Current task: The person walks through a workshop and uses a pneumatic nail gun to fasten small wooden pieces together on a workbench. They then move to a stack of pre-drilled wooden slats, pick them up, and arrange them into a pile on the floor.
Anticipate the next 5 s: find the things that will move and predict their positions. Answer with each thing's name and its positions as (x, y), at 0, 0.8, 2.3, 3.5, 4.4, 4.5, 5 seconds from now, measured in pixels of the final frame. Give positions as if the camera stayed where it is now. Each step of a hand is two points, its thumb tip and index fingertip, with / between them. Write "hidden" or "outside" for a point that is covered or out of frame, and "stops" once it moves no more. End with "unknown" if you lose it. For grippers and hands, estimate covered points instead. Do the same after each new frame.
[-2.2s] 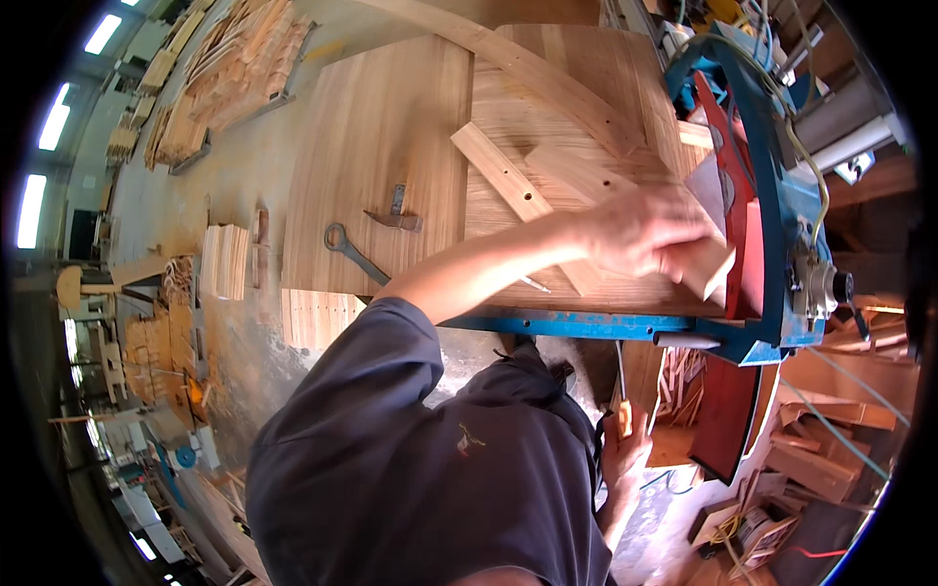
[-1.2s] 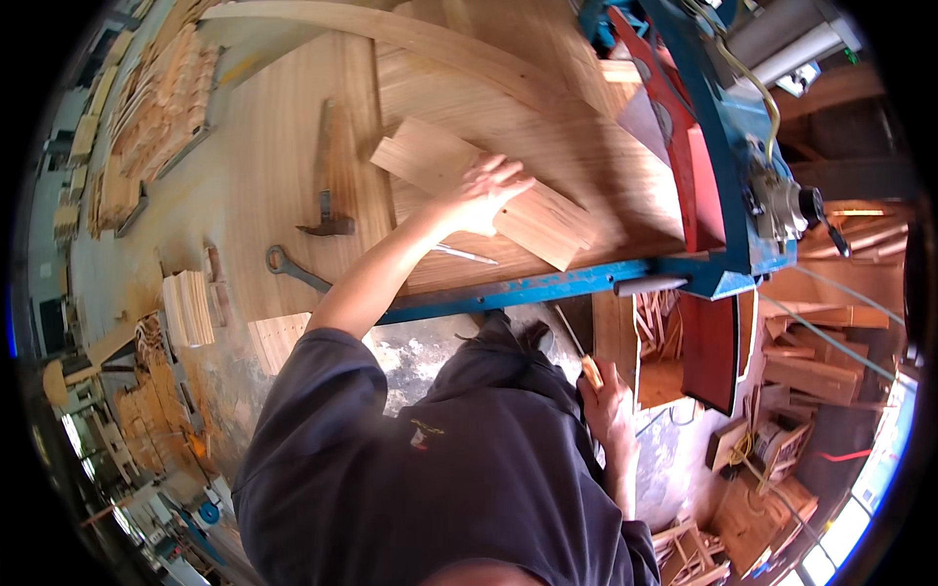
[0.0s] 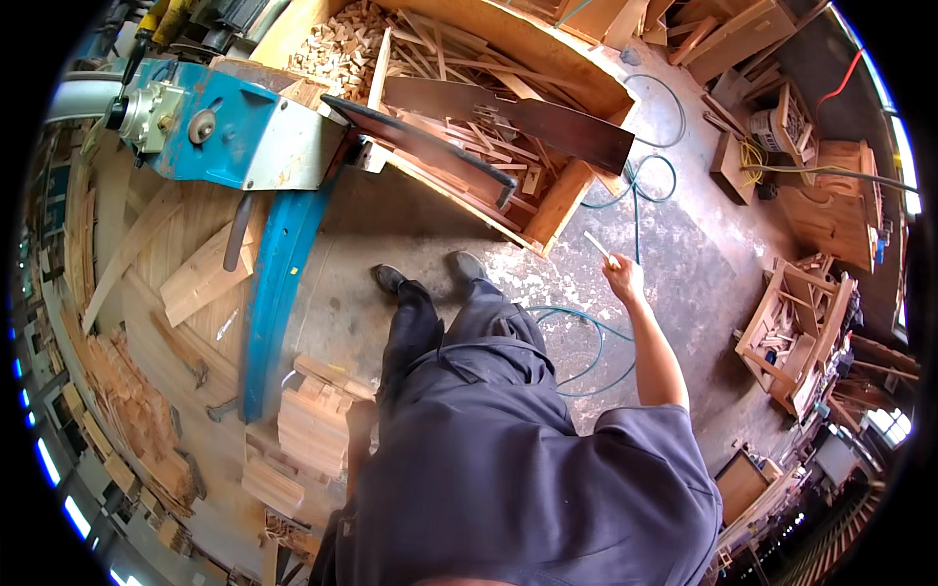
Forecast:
orange-handled screwdriver: (607, 256) (587, 229) hidden hidden hidden hidden hidden
left hand: (375, 405)/(374, 404) (441, 445)/(437, 443) (518, 463)/(521, 459) (491, 572)/(493, 573) outside outside outside
right hand: (603, 263)/(607, 260) (572, 235)/(574, 240) (356, 389)/(356, 388) (410, 499)/(408, 496) (449, 556)/(448, 553) (459, 562)/(457, 557) (477, 571)/(475, 566)

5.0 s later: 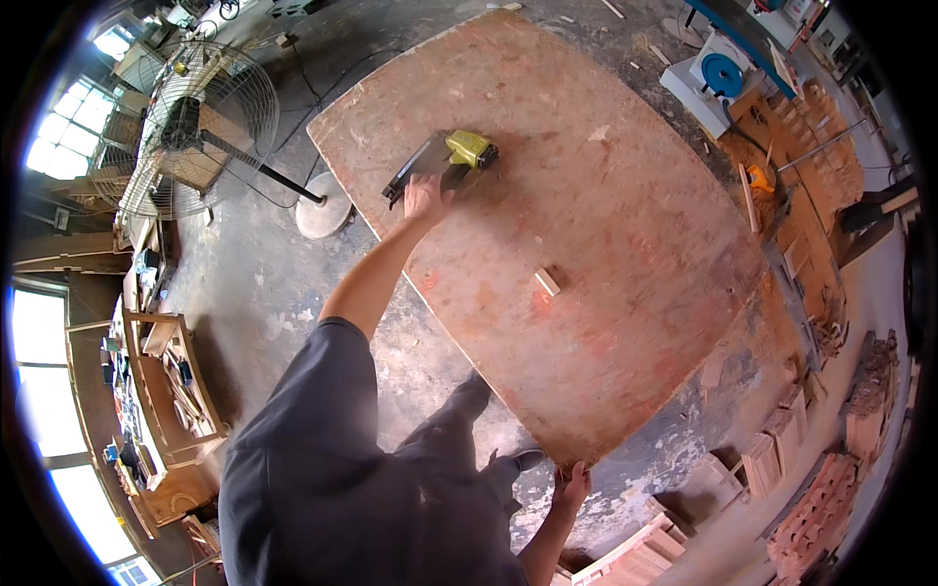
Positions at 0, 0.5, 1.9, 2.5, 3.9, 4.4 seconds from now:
yellow-green pneumatic nail gun: (444, 164) (668, 416) stops
wheeled wooden work table: (542, 227) (563, 246) (685, 404) (700, 426) (699, 445) (699, 445)
left hand: (449, 195)/(443, 174) (416, 260)/(421, 262) (575, 410)/(578, 405) (579, 478)/(577, 467) (636, 542)/(643, 536) (644, 546)/(651, 539)
right hand: (583, 462)/(583, 457) (581, 464)/(575, 462) (650, 562)/(650, 557) (648, 567)/(647, 561) (605, 555)/(602, 553) (621, 572)/(623, 573)

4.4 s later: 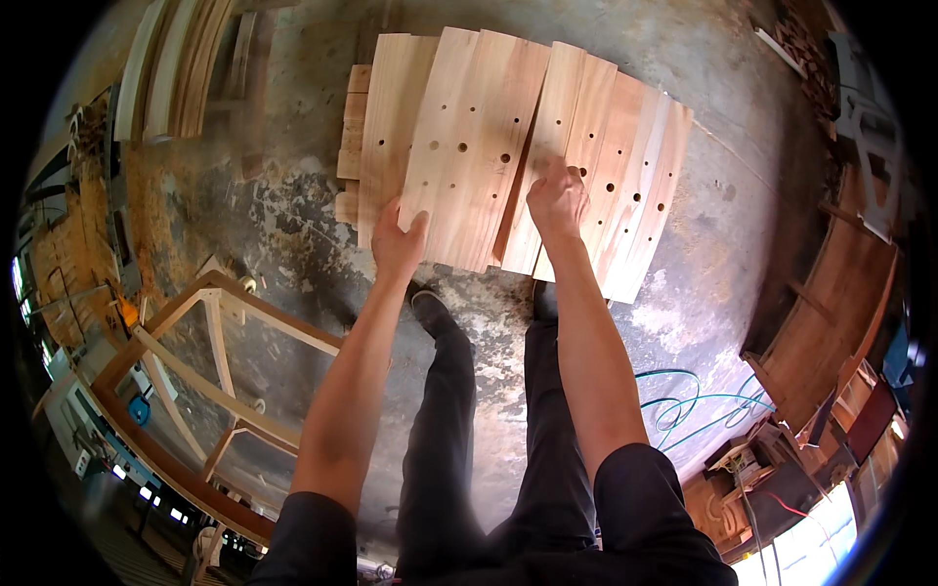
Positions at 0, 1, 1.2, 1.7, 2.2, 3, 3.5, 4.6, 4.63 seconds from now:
small wooden block: (262, 545) (262, 545) (262, 545) (262, 545) (262, 545) (268, 540) (177, 484) hidden hidden
bundle of drilled wooden slats: (484, 152) (456, 225) (466, 247) (411, 531) (249, 540) (250, 522) stops
left hand: (423, 218)/(405, 201) (443, 306)/(434, 279) (461, 336)/(444, 301) (473, 568)/(423, 513) (316, 567)/(291, 536) (270, 518)/(263, 515) (190, 502)/(190, 486) (449, 472)/(425, 447) (460, 445)/(436, 417)
right hand: (545, 184)/(552, 158) (511, 315)/(521, 288) (535, 344)/(537, 310) (588, 560)/(585, 490) (342, 568)/(324, 538) (348, 541)/(327, 524) (509, 520)/(500, 510) (606, 371)/(632, 344) (606, 360)/(633, 333)

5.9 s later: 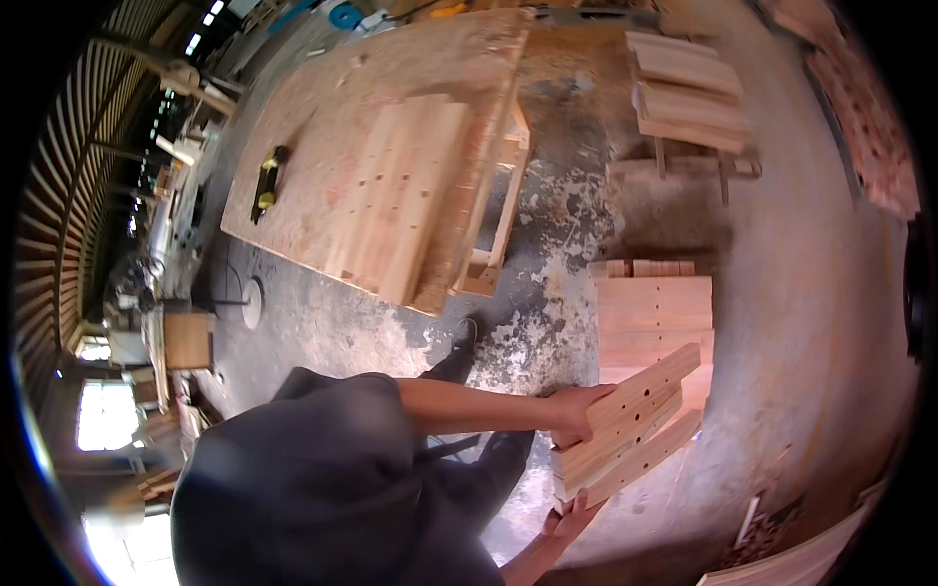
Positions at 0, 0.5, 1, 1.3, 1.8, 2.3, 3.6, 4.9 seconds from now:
bundle of drilled wooden slats: (630, 428) (422, 184) (429, 205) (409, 216) (400, 185) stops
bundle of drilled wooden slats: hidden hidden hidden hidden (651, 408) (651, 408) (662, 440) (640, 405)
left hand: (588, 435)/(618, 388) (348, 266)/(354, 210) (379, 239)/(376, 211) (368, 254)/(363, 223) (424, 301)/(433, 267) (585, 379)/(579, 375) (605, 428)/(614, 396) (670, 346)/(680, 313)
right hand: (582, 492)/(608, 483) (417, 312)/(478, 268) (431, 268)/(473, 237) (413, 264)/(450, 230) (549, 372)/(567, 374) (589, 432)/(597, 448) (586, 481)/(614, 484) (698, 428)/(742, 408)

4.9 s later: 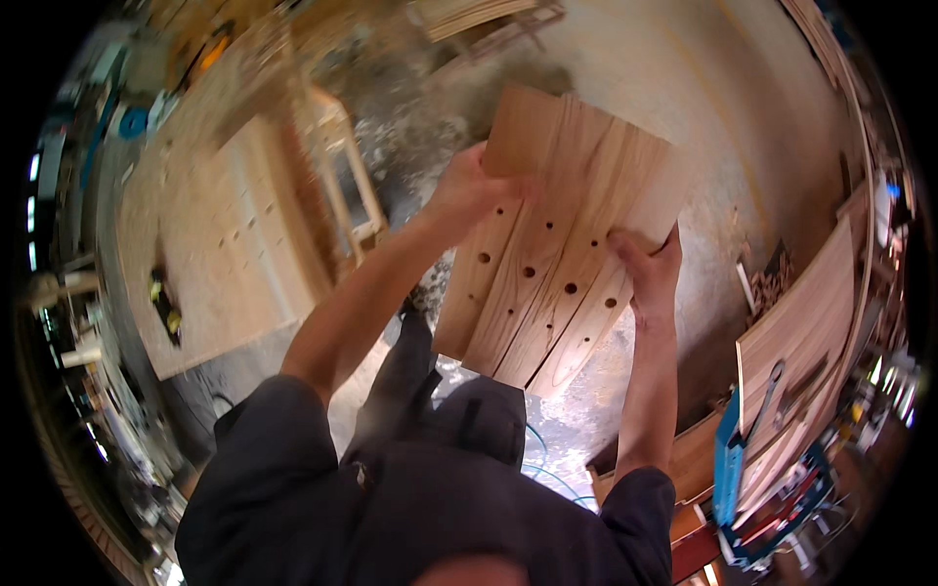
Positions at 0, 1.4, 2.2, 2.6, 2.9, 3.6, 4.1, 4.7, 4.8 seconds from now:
bundle of drilled wooden slats: (554, 249) (256, 227) (249, 231) stops
bundle of drilled wooden slats: (516, 88) (516, 88) (516, 88) (516, 88) (585, 198) (631, 207) (641, 186) (491, 242) (399, 262)
left hand: (540, 187)/(535, 160) (226, 241)/(232, 222) (440, 294)/(438, 270) (495, 239)/(487, 237) (507, 227)/(503, 225) (533, 278)/(523, 248) (541, 252)/(553, 232) (507, 231)/(496, 181) (452, 228)/(440, 171)
right hand: (616, 236)/(645, 201) (296, 205)/(305, 189) (527, 301)/(533, 301) (532, 272)/(544, 270) (533, 256)/(545, 256) (586, 299)/(587, 290) (582, 265)/(587, 251) (547, 229)/(566, 204) (505, 224)/(525, 194)

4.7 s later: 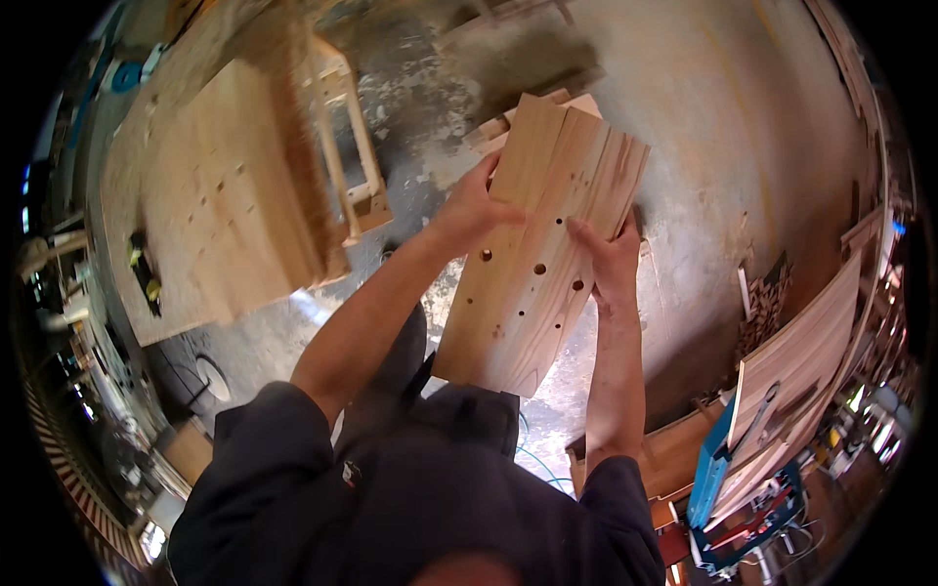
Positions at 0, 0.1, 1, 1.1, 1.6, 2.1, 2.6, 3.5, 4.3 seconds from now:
bundle of drilled wooden slats: (538, 249) (484, 248) (241, 191) (230, 186) (234, 179) stops
bundle of drilled wooden slats: (548, 143) (548, 143) (548, 143) (548, 143) (548, 143) (549, 146) (587, 191) (591, 219) (394, 209)
left hand: (531, 216)/(521, 155) (472, 208)/(459, 137) (216, 203)/(200, 180) (210, 200)/(192, 181) (471, 154)/(457, 131) (486, 157)/(480, 137) (546, 223)/(538, 200) (569, 219)/(579, 200) (313, 200)/(323, 147)
right hand: (575, 218)/(597, 191) (534, 210)/(557, 176) (260, 197)/(274, 152) (248, 196)/(265, 158) (497, 228)/(512, 221) (508, 184)/(527, 186) (588, 239)/(605, 229) (605, 230)/(608, 219) (371, 212)/(407, 146)

